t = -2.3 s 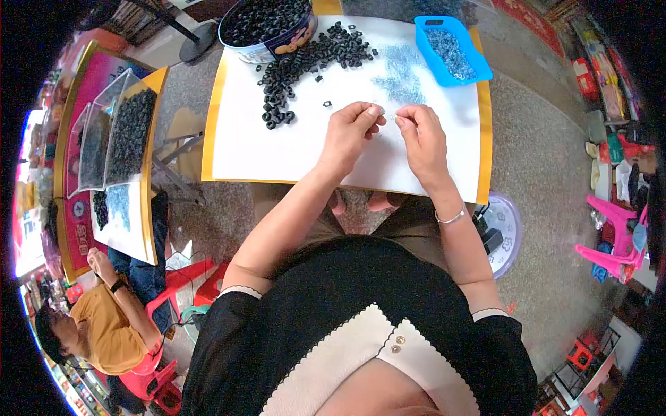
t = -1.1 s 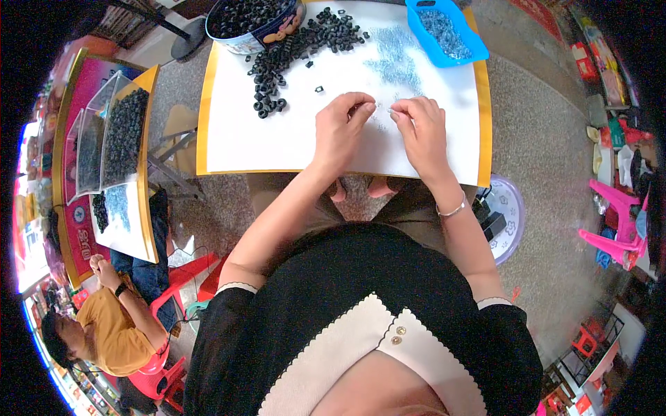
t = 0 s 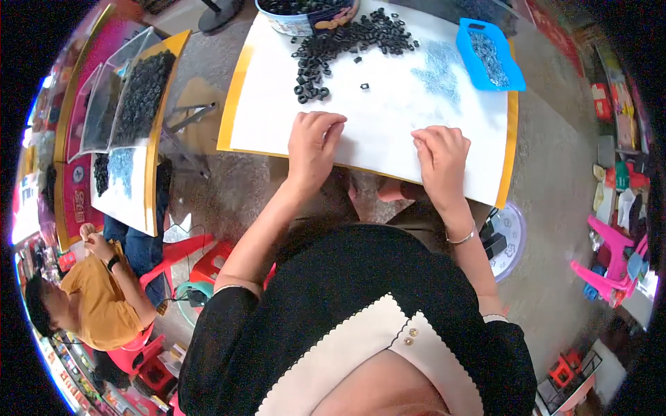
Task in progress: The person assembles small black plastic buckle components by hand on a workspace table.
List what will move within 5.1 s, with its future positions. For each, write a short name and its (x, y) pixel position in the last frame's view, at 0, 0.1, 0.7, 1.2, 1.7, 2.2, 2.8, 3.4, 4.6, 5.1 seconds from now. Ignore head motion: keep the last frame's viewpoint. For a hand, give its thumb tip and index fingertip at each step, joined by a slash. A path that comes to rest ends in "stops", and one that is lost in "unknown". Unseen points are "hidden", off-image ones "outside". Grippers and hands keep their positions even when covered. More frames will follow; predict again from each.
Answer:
black plastic ring: hidden hidden hidden (346, 102) (364, 117) (387, 119) (371, 151) (358, 144) (351, 139) (333, 127)
left hand: (336, 127)/(339, 120) (334, 126)/(337, 119) (300, 114)/(303, 110) (330, 107)/(339, 100) (336, 105)/(336, 105) (338, 115)/(339, 100) (363, 147)/(371, 141) (350, 145)/(357, 134) (345, 143)/(358, 134) (324, 129)/(334, 120)
right hand: (420, 142)/(418, 136) (417, 142)/(416, 135) (330, 95)/(327, 87) (352, 109)/(348, 96) (367, 125)/(367, 114) (393, 126)/(390, 112) (399, 162)/(400, 151) (420, 141)/(425, 138) (370, 134)/(373, 138) (360, 121)/(360, 114)

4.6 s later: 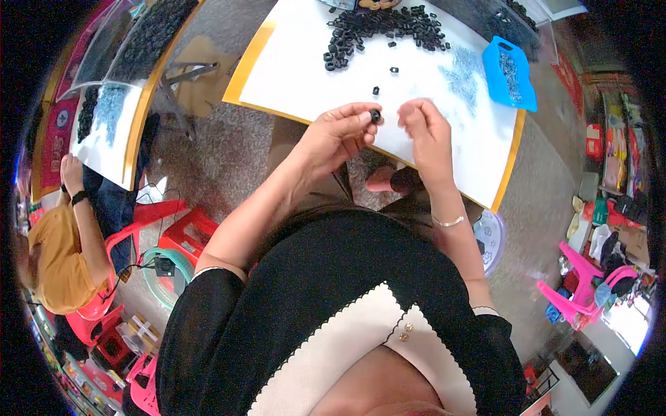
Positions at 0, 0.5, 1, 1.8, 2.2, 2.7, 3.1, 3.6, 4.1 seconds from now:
black plastic ring: (375, 115) (358, 100) (376, 120) (377, 124) (379, 128) (381, 136) (387, 136) (386, 147) (390, 138)
small black buckle insert: (376, 90) (383, 96) (385, 121) (390, 127) (385, 132) hidden hidden hidden hidden
left hand: (369, 118)/(381, 112) (349, 99)/(359, 94) (368, 117)/(375, 113) (370, 120)/(379, 118) (376, 126)/(382, 122) (378, 135)/(385, 131) (376, 133)/(389, 128) (382, 140)/(380, 113) (382, 135)/(391, 128)
right hand: (397, 114)/(397, 119) (386, 100)/(386, 94) (390, 125)/(389, 117) (396, 132)/(398, 127) (394, 134)/(393, 129) (389, 146)/(393, 138) (388, 149)/(386, 121) (384, 159)/(381, 134) (398, 147)/(402, 139)

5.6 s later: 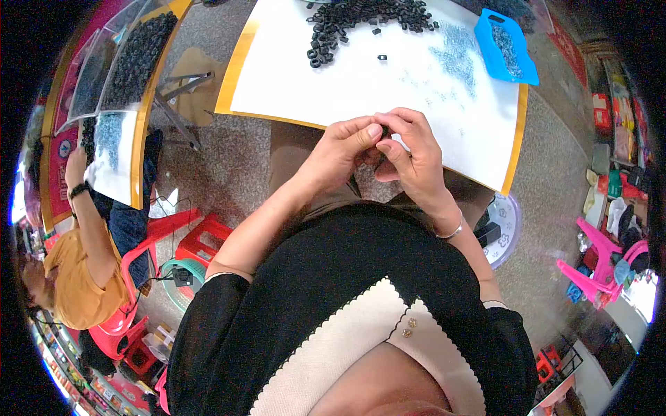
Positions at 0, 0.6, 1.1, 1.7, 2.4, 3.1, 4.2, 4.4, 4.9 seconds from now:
black plastic ring: (384, 131) (369, 68) hidden hidden hidden hidden hidden hidden hidden
black plastic ring: hidden hidden hidden hidden hidden hidden (306, 52) (335, 73) (391, 115)
left hand: (378, 127)/(392, 129) (369, 75)/(377, 63) outside (310, 40)/(306, 39) (368, 103)/(371, 103) (361, 131)/(364, 119) (311, 58)/(306, 46) (332, 80)/(334, 68) (381, 110)/(392, 115)
right hand: (378, 145)/(381, 120) (398, 135)/(395, 117) (415, 142)/(416, 134) (412, 136)/(411, 127) (380, 109)/(380, 96) (402, 111)/(402, 105) (437, 132)/(438, 127) (438, 129)/(441, 122) (401, 122)/(400, 113)

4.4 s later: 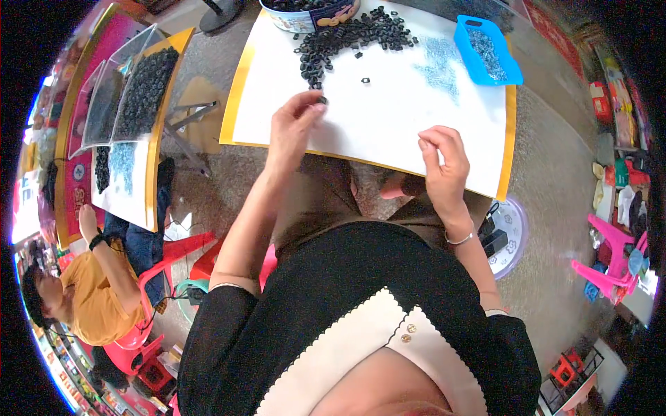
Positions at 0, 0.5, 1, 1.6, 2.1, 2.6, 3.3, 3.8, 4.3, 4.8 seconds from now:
black plastic ring: (323, 100) (375, 135) (364, 143) (369, 140) (375, 146) (360, 134) (345, 119) (349, 121) stops
small black buckle insert: (365, 80) (365, 80) (365, 80) (365, 80) (365, 80) (365, 80) (365, 77) (351, 116) (349, 124) hidden
left hand: (320, 107)/(322, 95) (365, 131)/(376, 135) (358, 134)/(370, 137) (351, 134)/(369, 128) (372, 150)/(379, 139) (351, 135)/(365, 125) (335, 122)/(346, 109) (339, 121)/(350, 109) (341, 123)/(347, 114) (345, 127)/(352, 119)
right hand: (423, 142)/(424, 136) (384, 141)/(382, 132) (440, 144)/(441, 137) (410, 141)/(406, 136) (380, 148)/(384, 145) (365, 128)/(372, 130) (370, 79)/(368, 72) (359, 118)/(356, 112) (358, 126)/(357, 122) (358, 133)/(359, 128)

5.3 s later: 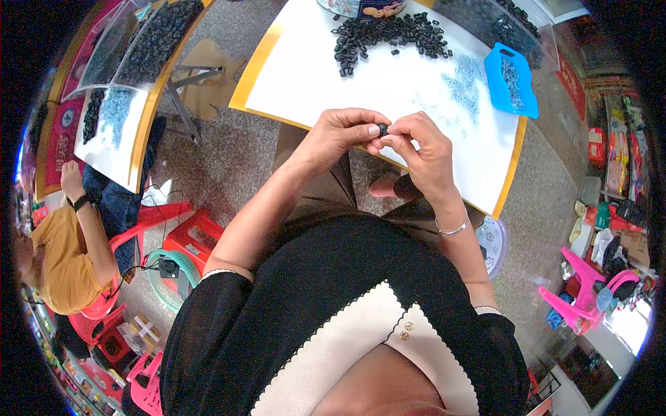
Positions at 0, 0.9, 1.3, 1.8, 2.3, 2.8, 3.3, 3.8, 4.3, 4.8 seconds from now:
black plastic ring: (382, 130) (386, 129) (389, 132) (391, 128) (390, 128) hidden hidden hidden hidden (530, 4)
left hand: (376, 128)/(387, 123) (378, 122)/(393, 125) (381, 124)/(395, 124) (380, 124)/(393, 121) (385, 130)/(389, 120) (391, 134)/(387, 136) (389, 145)/(384, 177) (404, 151)/(406, 174) (389, 115)/(401, 135) (385, 102)/(395, 116)
right hand: (385, 138)/(395, 136) (382, 139)/(387, 120) (387, 140)/(390, 121) (395, 137)/(397, 125) (398, 139)/(403, 131) (395, 143)/(400, 142) (392, 154)/(391, 147) (408, 138)/(389, 148) (400, 140)/(398, 121) (524, 2)/outside

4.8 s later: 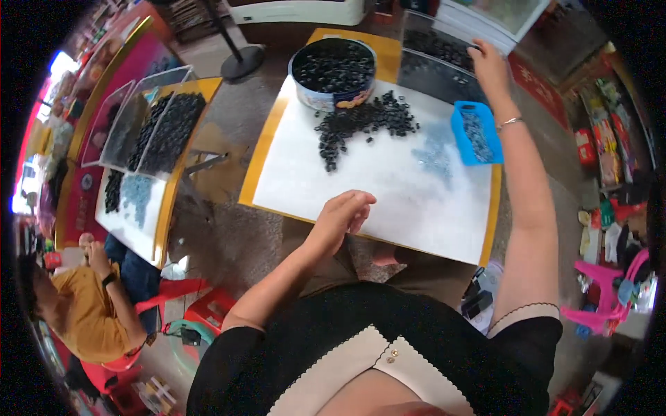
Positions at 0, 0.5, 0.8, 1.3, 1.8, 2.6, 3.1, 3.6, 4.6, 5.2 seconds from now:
handful of black plastic rings: hidden hidden hidden (326, 62) (346, 86) (355, 138) (352, 150) stops
black plastic ring: hidden hidden hidden hidden hidden hidden hidden (340, 122) (380, 211) (367, 214)
left hand: (360, 192)/(372, 201) (328, 67)/(315, 54) (345, 70)/(326, 55) (333, 60)/(327, 58) (350, 78)/(352, 80) (363, 154)/(371, 147) (350, 129)/(359, 124) (343, 129)/(354, 116) (375, 215)/(381, 199) (363, 217)/(367, 205)
right hand: (468, 48)/(472, 41) (404, 198)/(400, 189) (406, 221)/(403, 215) (401, 219)/(400, 213) (399, 220)/(399, 215) (395, 229)/(396, 225) (396, 230)/(394, 227) (396, 230)/(395, 227) (394, 218)/(392, 207) (446, 214)/(449, 210)

